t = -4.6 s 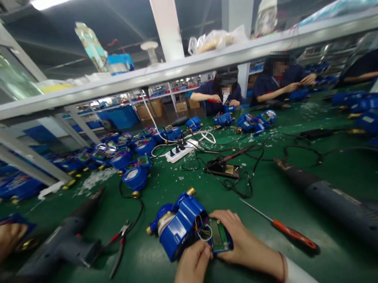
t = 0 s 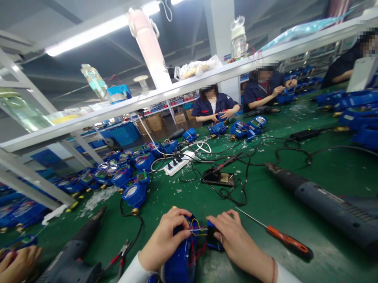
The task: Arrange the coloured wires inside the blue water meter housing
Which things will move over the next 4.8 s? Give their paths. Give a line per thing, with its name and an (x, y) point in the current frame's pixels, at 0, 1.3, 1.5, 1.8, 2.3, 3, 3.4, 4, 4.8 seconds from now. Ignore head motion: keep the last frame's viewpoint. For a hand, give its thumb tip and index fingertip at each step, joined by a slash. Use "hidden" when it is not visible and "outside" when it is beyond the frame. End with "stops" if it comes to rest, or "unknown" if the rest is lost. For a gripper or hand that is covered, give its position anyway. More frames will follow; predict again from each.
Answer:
blue water meter housing: (177, 255) (180, 242) (180, 241) (179, 247) (180, 248) (181, 246) (181, 247) stops
blue display module with circuit board: (214, 234) (214, 234) (214, 234) (215, 233) (217, 233) (218, 234) (220, 233) (221, 233) (208, 222)
left hand: (188, 229)/(189, 231) (205, 212)/(202, 211) (206, 213)/(204, 214) (204, 213)/(202, 216) (201, 211)/(200, 215) (193, 198)/(196, 200) (188, 209)/(192, 208) (193, 209)/(195, 215) (194, 208)/(195, 215)
right hand: (219, 233)/(206, 223) (220, 236)/(211, 233) (220, 235)/(211, 233) (220, 233)/(210, 232) (220, 233)/(210, 228) (219, 234)/(209, 224) (220, 233)/(212, 227) (221, 232)/(213, 225) (200, 212)/(199, 212)

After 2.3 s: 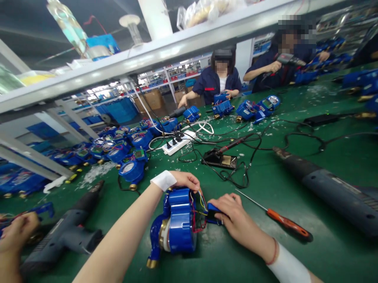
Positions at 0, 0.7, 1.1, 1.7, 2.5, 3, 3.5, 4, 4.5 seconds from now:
blue display module with circuit board: (215, 213) (216, 213) (217, 213) (218, 212) (206, 202) (209, 202) (210, 205) (209, 203) (208, 203)
left hand: (200, 191)/(199, 195) (193, 179)/(196, 181) (187, 190)/(191, 188) (193, 190)/(194, 196) (193, 189)/(194, 195) (190, 185)/(193, 185) (197, 198)/(199, 202) (193, 199)/(197, 202) (191, 198)/(197, 201)
right hand: (218, 213)/(208, 208) (217, 214)/(208, 205) (218, 213)/(211, 207) (219, 213)/(212, 206) (199, 193)/(198, 193) (200, 190)/(203, 194) (202, 193)/(205, 197) (202, 192)/(199, 192) (201, 195)/(199, 197)

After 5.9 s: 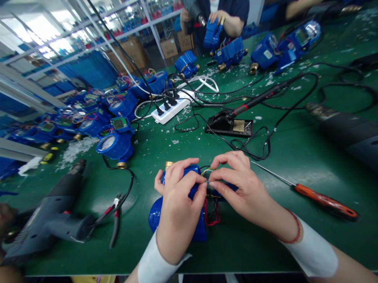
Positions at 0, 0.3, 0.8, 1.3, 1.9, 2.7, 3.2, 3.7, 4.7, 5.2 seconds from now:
left hand: (199, 181)/(206, 186) (199, 180)/(208, 180) (200, 178)/(206, 186) (204, 178)/(208, 184) (203, 173)/(209, 178) (200, 184)/(205, 189) (196, 191)/(199, 196) (195, 188)/(198, 193) (198, 190)/(201, 191) (198, 188)/(202, 193)
right hand: (213, 179)/(211, 184) (215, 180)/(213, 186) (213, 175)/(214, 182) (212, 172)/(214, 180) (214, 176)/(214, 182) (212, 185)/(210, 192) (209, 183)/(202, 188) (209, 183)/(209, 190) stops

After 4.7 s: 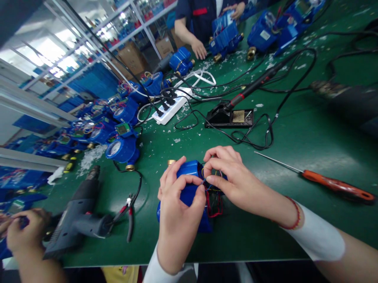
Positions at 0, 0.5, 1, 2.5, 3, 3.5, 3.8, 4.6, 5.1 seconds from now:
blue water meter housing: (188, 197) (188, 196) (188, 198) (181, 205) (186, 206) (186, 204) (187, 205) (189, 203) (190, 201)
blue display module with circuit board: (221, 182) (221, 182) (221, 184) (220, 205) (225, 203) (226, 202) (227, 199) (232, 202) (230, 201)
left hand: (198, 184)/(201, 185) (198, 183)/(203, 187) (199, 188)/(204, 191) (192, 214)/(200, 217) (206, 223)/(216, 228) (212, 220)/(219, 221) (213, 221)/(220, 226) (211, 216)/(217, 215) (209, 214)/(217, 215)
right hand: (210, 175)/(210, 181) (210, 177)/(210, 183) (213, 177)/(212, 186) (210, 209)/(208, 216) (224, 211)/(222, 222) (224, 213)/(224, 219) (223, 208)/(223, 211) (223, 207)/(221, 212) (219, 204)/(218, 209)

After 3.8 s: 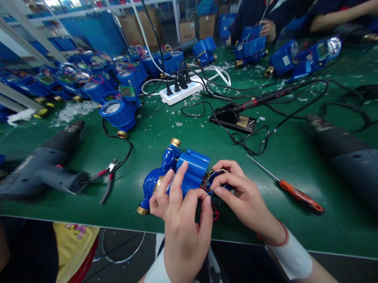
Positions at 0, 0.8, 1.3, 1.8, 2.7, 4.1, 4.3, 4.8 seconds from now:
left hand: (201, 198)/(207, 203) (201, 193)/(207, 193) (200, 190)/(207, 193) (198, 187)/(206, 194) (201, 190)/(207, 194) (211, 175)/(214, 182) stops
right hand: (215, 188)/(214, 191) (215, 187)/(212, 191) (212, 184)/(210, 188) (210, 186)/(209, 190) (211, 183)/(211, 188) (225, 172)/(224, 180) (224, 172)/(222, 174) (221, 174)/(219, 178)

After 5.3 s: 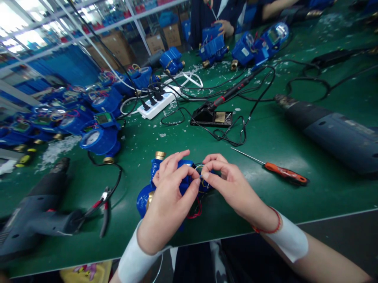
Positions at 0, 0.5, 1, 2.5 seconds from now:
left hand: (195, 177)/(199, 183) (194, 176)/(198, 181) (193, 176)/(197, 182) (171, 184)/(156, 165)

